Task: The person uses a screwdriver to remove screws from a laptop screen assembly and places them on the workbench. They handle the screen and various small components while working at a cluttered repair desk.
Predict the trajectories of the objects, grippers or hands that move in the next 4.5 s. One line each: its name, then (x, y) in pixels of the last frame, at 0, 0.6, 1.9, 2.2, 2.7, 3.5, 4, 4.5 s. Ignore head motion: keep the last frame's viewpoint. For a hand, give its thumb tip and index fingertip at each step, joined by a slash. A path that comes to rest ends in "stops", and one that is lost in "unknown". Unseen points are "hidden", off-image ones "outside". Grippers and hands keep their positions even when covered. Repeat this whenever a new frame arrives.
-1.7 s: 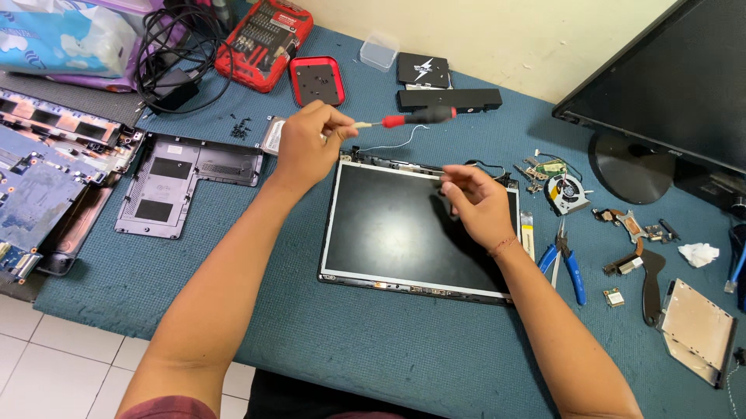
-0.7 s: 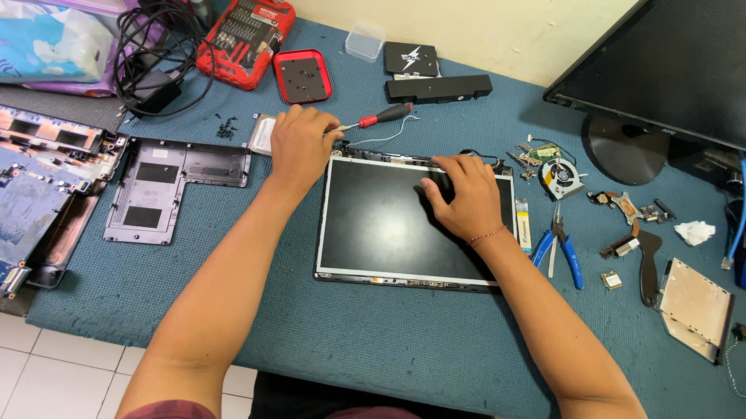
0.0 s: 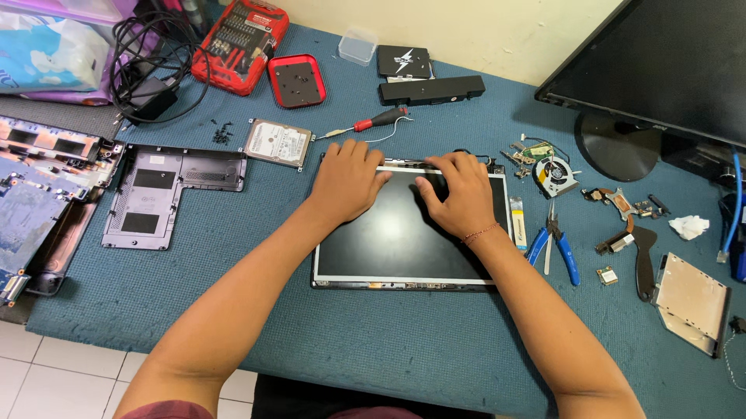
red and black screwdriver: (367, 123) (367, 123) (367, 123) (367, 123) (365, 122) (560, 187) (586, 225) (568, 224)
laptop screen assembly: (410, 226) (416, 231) (420, 229) (419, 229) (414, 226) (421, 232) (421, 206) (425, 206)
left hand: (390, 173)/(376, 162) (385, 164)/(367, 169) (384, 163)/(367, 168) (385, 169)/(369, 171) (333, 137)/(335, 128) (463, 290)/(474, 225) (462, 262)/(465, 234) (469, 262)/(466, 238)
right hand: (417, 179)/(427, 163) (481, 153)/(490, 150) (508, 213)/(509, 216) (509, 215)/(512, 213) (506, 215)/(507, 209) (590, 188)/(580, 175) (598, 231)/(602, 211) (576, 227)/(582, 210)

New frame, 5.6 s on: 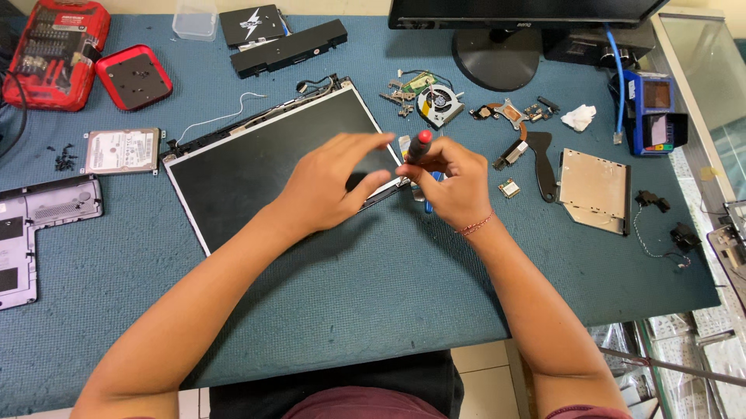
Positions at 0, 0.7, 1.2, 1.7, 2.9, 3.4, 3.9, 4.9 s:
red and black screwdriver: (414, 152) (435, 138) (422, 152) (410, 141) (420, 143) (419, 145) (470, 130) (477, 128)
left hand: (388, 176)/(392, 141) (452, 120)/(429, 124) (433, 136)/(430, 130) (414, 149)/(437, 131) (451, 143)/(423, 121) (442, 154)/(417, 133) (388, 157)/(389, 147) (383, 127)/(371, 100)
right hand: (398, 165)/(413, 158) (399, 172)/(418, 160) (418, 165)/(418, 133) (407, 162)/(408, 140) (410, 165)/(412, 165) (403, 168)/(413, 146) (459, 137)/(484, 107) (471, 130)/(498, 116)

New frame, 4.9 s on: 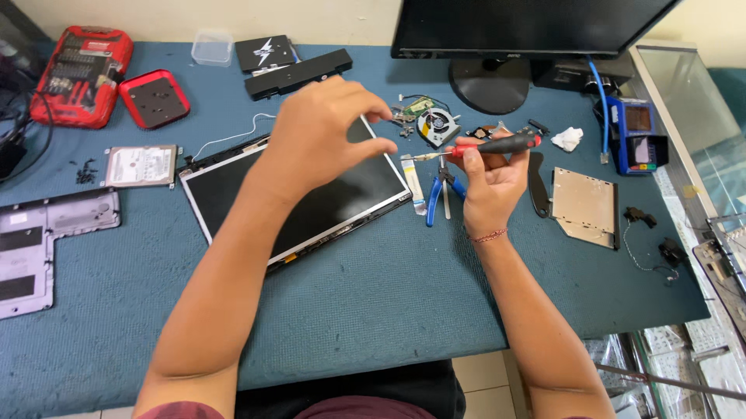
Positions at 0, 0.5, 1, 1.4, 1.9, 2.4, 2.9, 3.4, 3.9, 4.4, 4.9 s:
red and black screwdriver: (476, 149) (358, 185) (230, 199) (204, 198) (191, 212) (178, 208) (159, 209) (172, 218) (157, 211) (158, 208) (153, 211)
laptop screen assembly: (298, 194) (295, 192) (298, 180) (303, 177) (301, 176) (307, 173) stops
left hand: (392, 148)/(381, 123) (211, 204)/(181, 188) (211, 190)/(188, 155) (200, 180)/(190, 152) (185, 179)/(177, 150) (161, 218)/(155, 196) (133, 231)/(140, 185) (179, 230)/(154, 189) (173, 211)/(140, 177) (167, 207)/(135, 175) (137, 215)/(143, 190)
right hand: (470, 151)/(494, 138) (350, 194)/(367, 158) (226, 211)/(230, 167) (201, 210)/(201, 170) (187, 230)/(185, 199) (207, 224)/(201, 224) (187, 227)/(181, 220) (171, 236)/(181, 224) (175, 233)/(165, 215) (172, 234)/(154, 216) (178, 236)/(149, 212)

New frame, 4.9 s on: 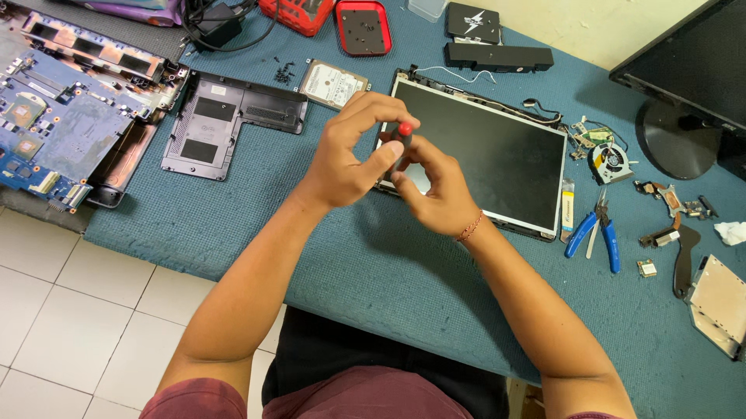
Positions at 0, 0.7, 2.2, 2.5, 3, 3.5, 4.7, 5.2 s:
red and black screwdriver: (396, 142) (397, 139) (476, 121) (472, 126) (473, 136) outside outside outside
left hand: (400, 142)/(414, 121) (411, 142)/(378, 126) (418, 138)/(418, 129) (415, 137)/(416, 127) (411, 129)/(406, 132) (512, 158)/(506, 161) (582, 137)/(582, 136) (581, 138)/(588, 133)
right hand: (389, 171)/(382, 140) (381, 172)/(385, 147) (460, 132)/(480, 93) (453, 137)/(471, 97) (462, 142)/(473, 120) outside outside outside

